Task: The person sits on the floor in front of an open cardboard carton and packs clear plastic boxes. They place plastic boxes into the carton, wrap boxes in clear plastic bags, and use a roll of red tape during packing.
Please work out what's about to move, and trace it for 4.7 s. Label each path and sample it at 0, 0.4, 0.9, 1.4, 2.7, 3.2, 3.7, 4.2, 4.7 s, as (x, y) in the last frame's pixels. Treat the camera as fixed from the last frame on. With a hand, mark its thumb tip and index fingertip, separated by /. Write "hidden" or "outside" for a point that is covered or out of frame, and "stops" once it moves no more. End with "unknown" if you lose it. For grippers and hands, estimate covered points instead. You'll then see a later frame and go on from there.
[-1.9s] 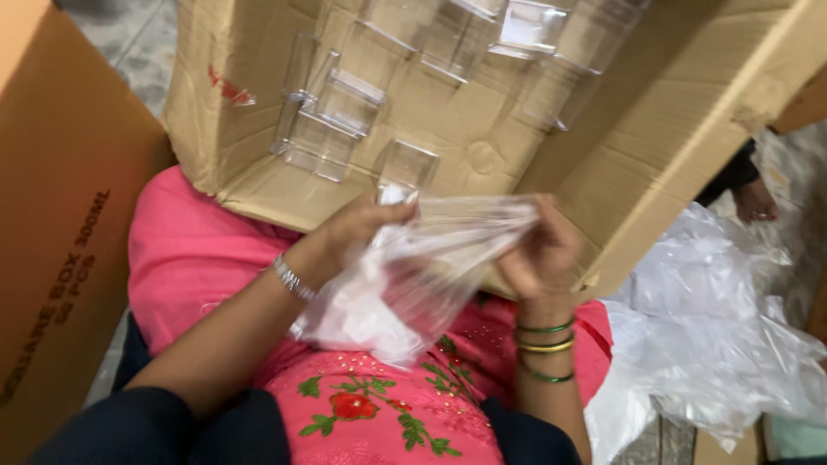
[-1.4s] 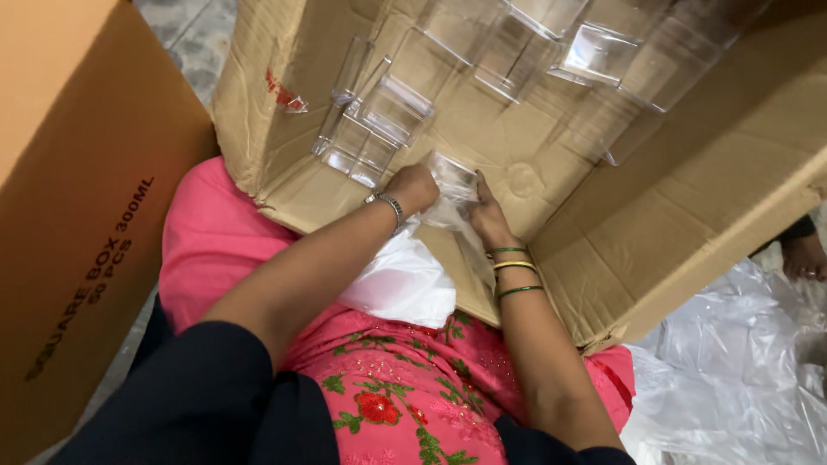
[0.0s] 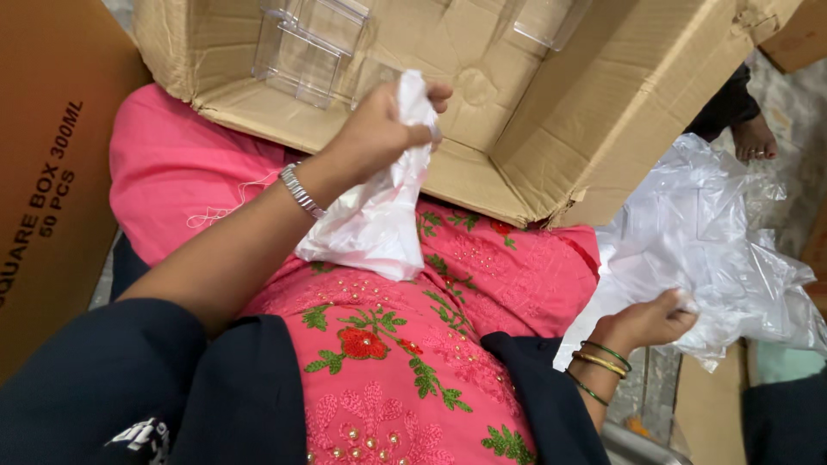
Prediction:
bundle of clear plastic bags: (375, 213) (377, 201) (353, 198) (365, 199) (360, 201) (353, 187) (350, 219) (374, 234) (366, 203)
clear plastic box: (379, 84) (379, 84) (379, 84) (379, 84) (392, 112) (419, 88) (448, 156) (495, 266) hidden
clear plastic bag: hidden hidden (399, 135) (424, 149) (405, 75) (419, 21) (453, 110) (487, 258) hidden
left hand: (439, 130)/(450, 93) (418, 97)/(433, 61) (383, 107)/(376, 81) (396, 104)/(393, 102) (363, 107)/(354, 98) (380, 54)/(385, 54) (423, 108)/(434, 120) (485, 138)/(462, 152) (426, 118)/(428, 98)
right hand: (686, 289)/(670, 301) (650, 255)/(669, 257) (430, 114)/(429, 106) (473, 127)/(475, 119) (413, 101)/(403, 87) (462, 76)/(466, 47) (497, 153)/(511, 119) (505, 233)/(514, 189) (643, 240)/(663, 248)

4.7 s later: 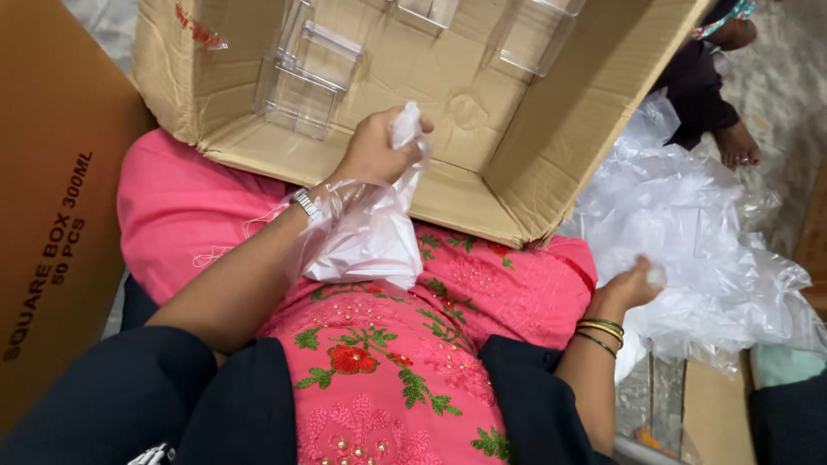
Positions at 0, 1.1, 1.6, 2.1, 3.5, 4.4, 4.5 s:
bundle of clear plastic bags: (368, 232) (350, 35) (381, 160) (368, 183) (377, 240) (386, 214) (401, 214)
clear plastic box: hidden outside (365, 11) (396, 65) (408, 76) stops
clear plastic box: hidden outside (394, 53) (398, 131) hidden hidden (382, 121)
clear plastic box: hidden outside (444, 55) (449, 82) hidden hidden hidden
clear plastic box: (426, 12) (438, 9) (434, 115) (443, 144) hidden hidden hidden
clear plastic bag: hidden hidden hidden hidden (423, 163) (471, 176) (476, 199)
left hand: (423, 149)/(423, 129) outside (400, 68)/(385, 41) (388, 101)/(375, 78) (397, 149)/(396, 119) (421, 112)/(424, 114) (438, 127)/(436, 130)
right hand: (639, 251)/(659, 257) outside (488, 88)/(499, 87) (487, 125)/(495, 118) (457, 158)/(472, 125) (533, 146)/(528, 143) (503, 141)/(507, 135)

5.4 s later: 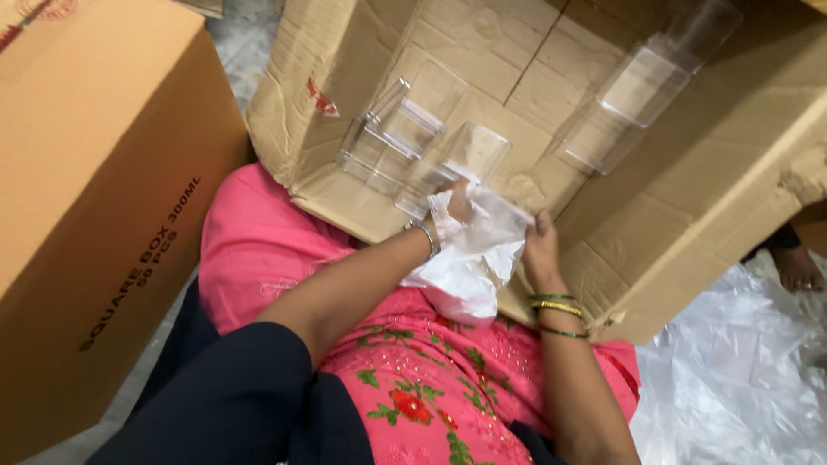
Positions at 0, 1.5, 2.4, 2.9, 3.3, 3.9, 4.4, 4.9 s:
bundle of clear plastic bags: (459, 278) (437, 244) (469, 319) (442, 303) (441, 297) (414, 293) (414, 270) (413, 282)
clear plastic bag: hidden hidden hidden hidden (484, 272) (467, 243) (729, 269) (666, 279)
left hand: (490, 202)/(485, 183) (552, 316)/(558, 307) (523, 253)/(528, 243) (472, 239)/(461, 229) (466, 233)/(460, 214) (421, 175)/(422, 190) (435, 189)/(418, 169) (438, 200)/(458, 172)
right hand: (521, 215)/(519, 209) (695, 431)/(715, 457) (495, 280)/(501, 273) (508, 261)/(509, 252) (515, 254)/(512, 250) (528, 215)/(501, 222) (700, 245)/(675, 252) (627, 235)/(623, 228)

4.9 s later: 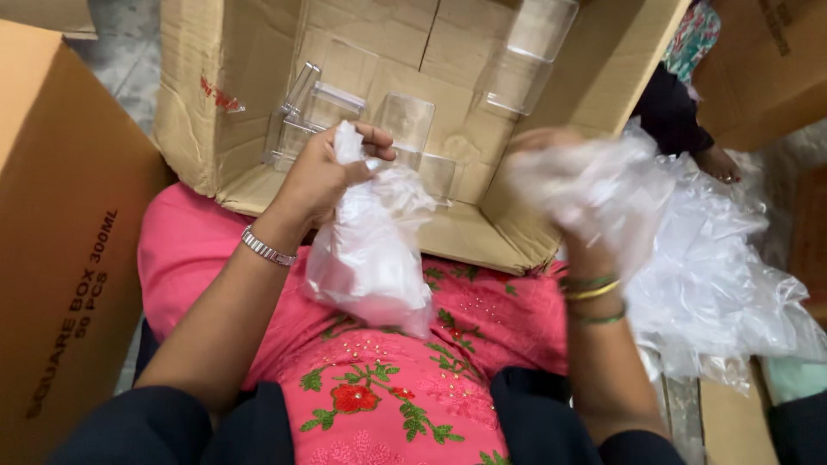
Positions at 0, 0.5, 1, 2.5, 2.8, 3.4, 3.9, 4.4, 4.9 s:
bundle of clear plastic bags: (368, 258) (343, 288) (339, 283) (335, 263) (339, 264) (332, 272) (346, 300) (384, 269) (395, 275)
clear plastic box: hidden hidden hidden hidden (371, 181) (407, 189) (457, 273) hidden hidden
clear plastic bag: (594, 194) (324, 203) (344, 196) (343, 159) (364, 132) (409, 163) (439, 279) hidden hidden
left hand: (372, 172)/(384, 140) (362, 202)/(375, 189) (374, 208)/(388, 191) (326, 160)/(317, 151) (348, 162)/(340, 153) (372, 171)/(380, 175) (430, 234)/(423, 235) (411, 183)/(408, 133) (428, 201)/(431, 175)
right hand: (553, 163)/(547, 156) (448, 166)/(442, 175) (437, 158)/(443, 166) (448, 140)/(453, 142) (405, 175)/(401, 156) (448, 176)/(431, 164) (475, 244)/(450, 252) (674, 312)/(668, 309) (472, 211)/(466, 204)

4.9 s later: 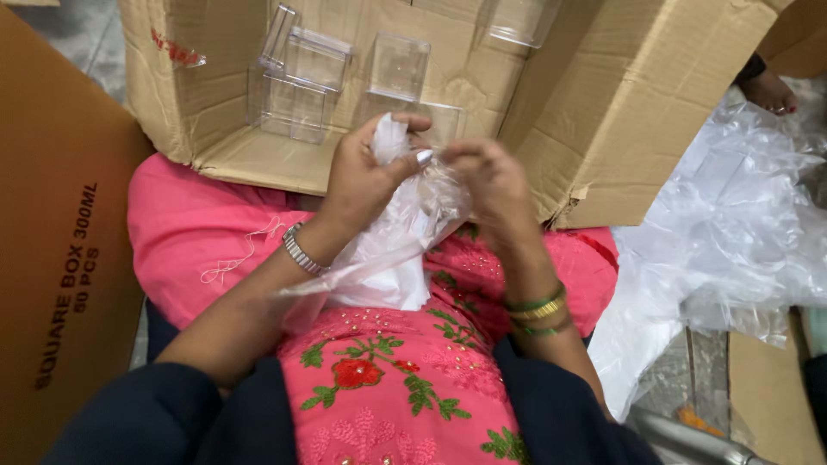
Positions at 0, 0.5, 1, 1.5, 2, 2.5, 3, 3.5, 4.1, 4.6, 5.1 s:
bundle of clear plastic bags: (388, 239) (365, 242) (391, 229) (391, 229) (387, 251) (380, 261) (377, 226) (358, 221) (367, 235) (363, 241) (362, 241)
clear plastic box: (441, 125) (441, 125) (437, 136) (435, 136) (465, 197) (540, 245) hidden hidden hidden hidden hidden
clear plastic bag: (433, 200) (422, 188) (431, 111) (417, 111) (460, 176) (538, 241) hidden hidden hidden hidden hidden
clear plastic bag: hidden hidden hidden hidden hidden hidden hidden hidden hidden (409, 183) (425, 173)
left hand: (419, 155)/(421, 125) (380, 118)/(385, 138) (407, 117)/(405, 114) (419, 112)/(413, 97) (431, 131)/(430, 129) (445, 172)/(434, 181) (399, 159)/(409, 153) (363, 137)/(366, 94) (400, 150)/(396, 126) (386, 146)/(380, 137) (399, 143)/(403, 142)
right hand: (470, 164)/(463, 156) (453, 151)/(446, 160) (467, 124)/(470, 91) (470, 134)/(464, 102) (471, 163)/(457, 143) (577, 222)/(573, 201) (669, 277)/(663, 285) (661, 249)/(620, 275) (581, 176)/(577, 172) (449, 152)/(451, 147) (478, 130)/(466, 141)

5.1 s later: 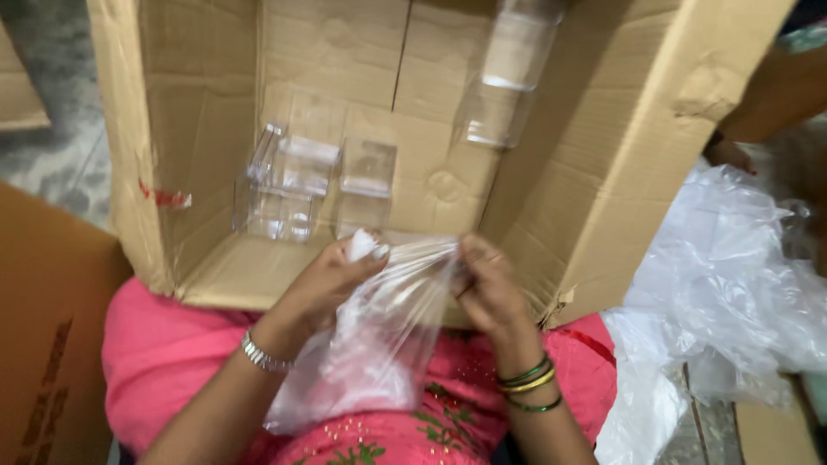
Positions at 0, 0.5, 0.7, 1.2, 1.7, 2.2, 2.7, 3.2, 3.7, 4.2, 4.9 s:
bundle of clear plastic bags: (351, 362) (349, 328) (354, 333) (369, 303) (370, 320) (379, 344) (366, 378) (377, 379) (324, 400) (347, 401) (328, 418)
clear plastic box: (368, 168) (368, 168) (368, 168) (371, 160) (416, 216) (451, 260) (457, 285) (501, 339) (624, 280) (449, 327) (429, 313)
clear plastic bag: (413, 284) (399, 259) (406, 263) (402, 197) (425, 229) (439, 243) (490, 222) (481, 225) (270, 153) (357, 231) (316, 259)
left hand: (386, 257)/(390, 253) (361, 207)/(365, 207) (375, 207)/(384, 211) (342, 182)/(332, 178) (373, 190)/(370, 175) (375, 214)/(389, 222) (416, 240)/(429, 241) (447, 262)/(459, 251) (363, 294)/(382, 282) (395, 371)/(414, 356) (380, 367)/(400, 344)
right hand: (462, 240)/(452, 249) (437, 220)/(431, 238) (451, 199)/(435, 209) (389, 173)/(388, 132) (441, 201)/(437, 168) (457, 239)/(451, 211) (481, 264)/(486, 234) (533, 326)/(523, 272) (643, 295)/(658, 255) (402, 366)/(445, 294) (471, 319)/(480, 284)

